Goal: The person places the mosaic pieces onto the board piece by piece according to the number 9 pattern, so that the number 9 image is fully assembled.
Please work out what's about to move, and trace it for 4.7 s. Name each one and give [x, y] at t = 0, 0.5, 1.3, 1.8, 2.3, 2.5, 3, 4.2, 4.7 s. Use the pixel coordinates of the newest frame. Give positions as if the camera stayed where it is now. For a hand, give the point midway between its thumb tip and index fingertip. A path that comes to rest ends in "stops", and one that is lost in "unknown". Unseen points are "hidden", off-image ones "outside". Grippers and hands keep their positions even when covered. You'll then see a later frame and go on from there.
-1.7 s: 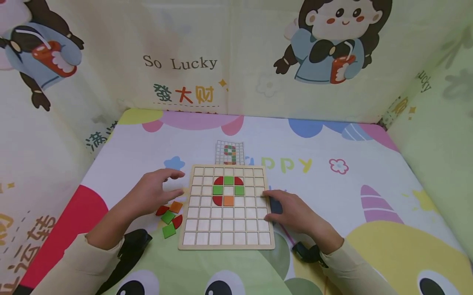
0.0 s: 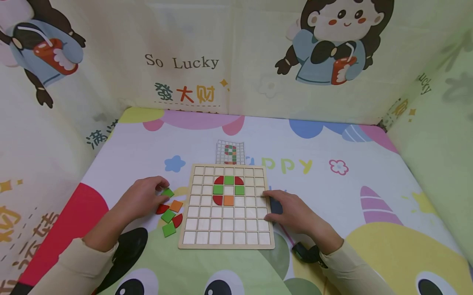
green square tile: [168, 193] [169, 193] [174, 190] [200, 190] [220, 194] [228, 195] [235, 199] [239, 201] [240, 201]
left hand: [167, 197] [168, 197] [174, 192] [199, 191] [221, 196] [228, 199] [236, 201] [240, 202] [240, 202]

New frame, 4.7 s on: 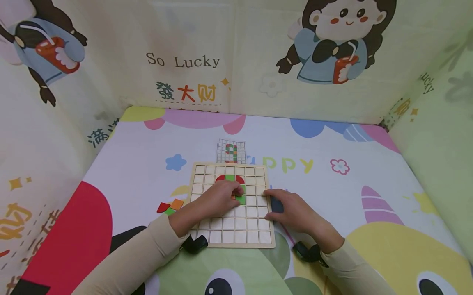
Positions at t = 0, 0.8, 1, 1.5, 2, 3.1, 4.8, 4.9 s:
orange square tile: [177, 204] [177, 204] [177, 204] [177, 204] [177, 204] [179, 205] [186, 196] [189, 195]
left hand: [241, 202] [239, 199] [238, 199] [226, 189] [202, 184] [177, 205] [184, 198] [186, 198]

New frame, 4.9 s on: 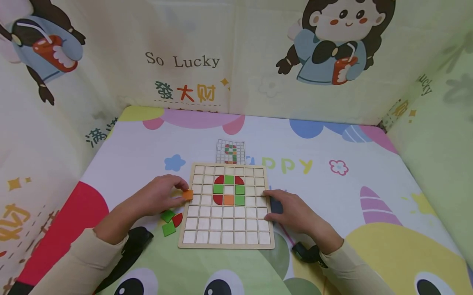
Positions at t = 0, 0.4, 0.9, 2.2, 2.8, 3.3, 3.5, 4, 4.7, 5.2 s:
orange square tile: [188, 195] [197, 194] [208, 195] [236, 211] [238, 213] stops
left hand: [185, 198] [194, 195] [207, 197] [235, 213] [237, 215] [238, 214] [238, 213] [238, 212] [240, 210] [236, 207]

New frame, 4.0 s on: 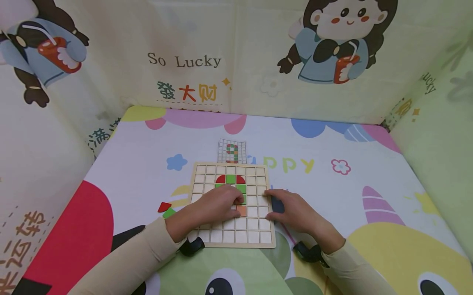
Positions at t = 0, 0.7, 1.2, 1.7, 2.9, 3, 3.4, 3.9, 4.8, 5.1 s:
left hand: [240, 212] [241, 209] [237, 206] [225, 202] [176, 208] [174, 209] [167, 212] [168, 213] [172, 214] [172, 212]

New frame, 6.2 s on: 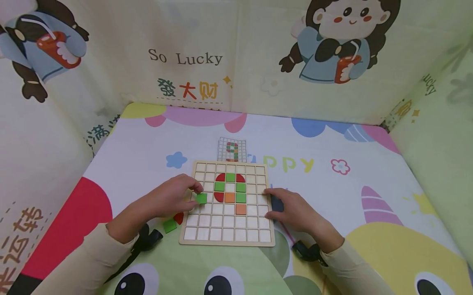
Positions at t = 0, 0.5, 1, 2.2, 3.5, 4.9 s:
green square tile: [202, 198] [221, 204] [236, 214] [238, 221] [240, 221] [241, 215]
left hand: [197, 201] [217, 206] [234, 218] [237, 225] [237, 224] [229, 225]

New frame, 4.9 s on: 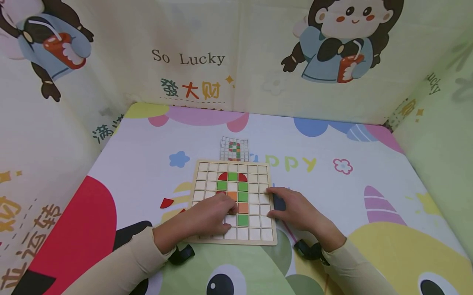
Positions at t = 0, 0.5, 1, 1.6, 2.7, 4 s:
wooden grid board: [231, 202] [232, 197] [231, 195] stops
left hand: [231, 223] [230, 217] [231, 215] [229, 210] [183, 200] [166, 204]

